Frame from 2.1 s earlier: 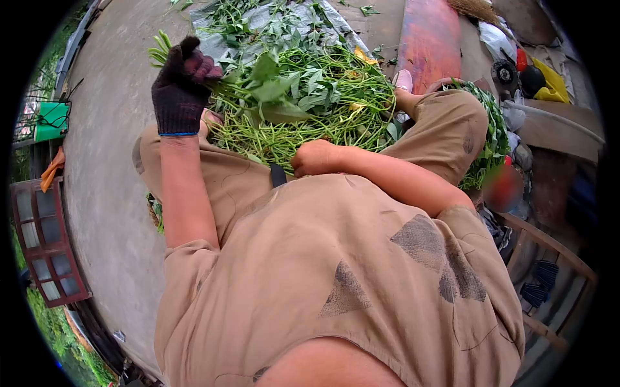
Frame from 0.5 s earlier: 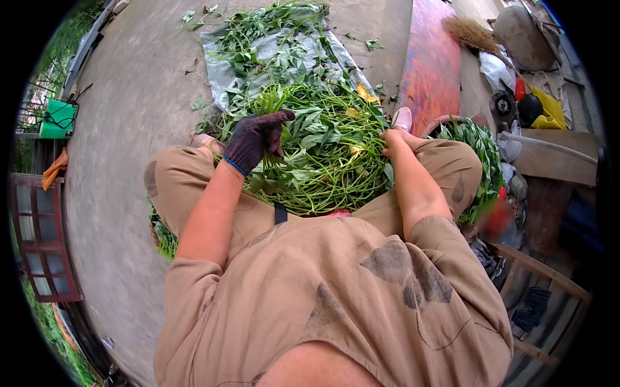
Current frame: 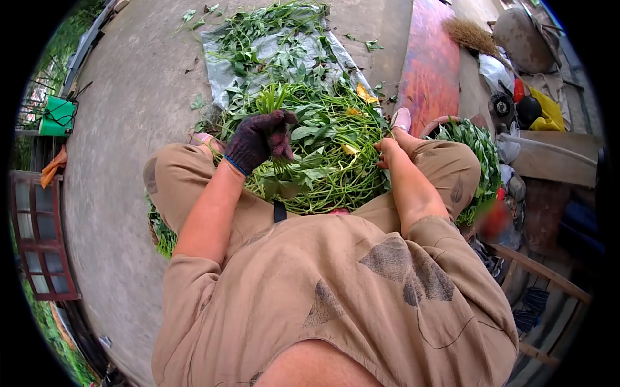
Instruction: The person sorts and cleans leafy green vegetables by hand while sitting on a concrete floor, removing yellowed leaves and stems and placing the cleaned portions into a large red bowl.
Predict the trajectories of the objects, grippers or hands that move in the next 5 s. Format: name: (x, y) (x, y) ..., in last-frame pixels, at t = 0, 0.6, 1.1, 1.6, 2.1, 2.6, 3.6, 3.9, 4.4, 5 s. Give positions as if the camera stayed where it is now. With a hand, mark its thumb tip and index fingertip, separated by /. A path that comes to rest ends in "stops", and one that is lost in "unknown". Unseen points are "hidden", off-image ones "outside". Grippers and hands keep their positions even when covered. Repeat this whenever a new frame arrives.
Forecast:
bunch of leafy green stems: (277, 137) (291, 146) (314, 139) (263, 119) (271, 131) (277, 136) (282, 142) (312, 153) (283, 142) (303, 142)
long green vine stem: (360, 124) (306, 78) (333, 65) (290, 95) (288, 104) (294, 125) (306, 107) (312, 90) (314, 96) (324, 116)
left hand: (276, 114)/(294, 122) (307, 120)/(309, 121) (334, 148)/(326, 139) (268, 88)/(274, 84) (277, 98)/(289, 103) (273, 105)/(252, 112) (271, 104)/(269, 119) (324, 138)/(328, 146) (290, 112)/(293, 120) (317, 129)/(310, 130)
right hand: (376, 145)/(380, 147) (318, 148)/(318, 136) (322, 94)/(322, 92) (329, 143)/(322, 142) (336, 155)/(331, 162) (325, 155)/(325, 162) (336, 141)/(337, 151) (338, 131)/(339, 119) (341, 139)/(340, 147) (331, 144)/(333, 154)

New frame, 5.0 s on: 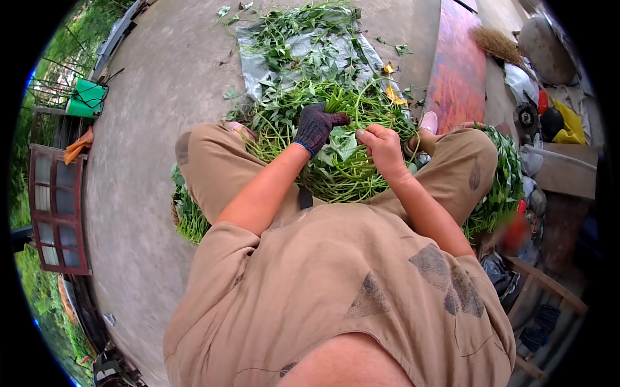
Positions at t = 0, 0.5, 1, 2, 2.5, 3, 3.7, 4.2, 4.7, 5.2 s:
bunch of leafy green stems: (334, 129) (334, 130) (347, 140) (340, 136) (329, 130) (323, 125) (349, 142) (355, 154) (344, 156) (305, 134)
long green vine stem: (355, 104) (353, 106) (362, 98) (368, 114) (355, 121) (351, 125) (384, 126) (385, 124) (387, 155) (435, 112)
left hand: (348, 117)/(341, 118) (341, 121)/(329, 113) (362, 128)/(362, 129) (356, 123)/(353, 119) (336, 114)/(333, 113) (324, 108)/(327, 113) (360, 130)/(362, 137) (375, 167)/(372, 163) (358, 173)/(350, 166) (305, 115)/(311, 116)
right hand: (360, 131)/(362, 141) (363, 128)/(365, 139) (378, 105)/(371, 111) (364, 123)/(362, 126) (364, 132)/(360, 135) (359, 134)/(356, 137) (383, 128)/(380, 124) (390, 119)/(385, 111) (391, 167)/(392, 162) (450, 82)/(444, 92)

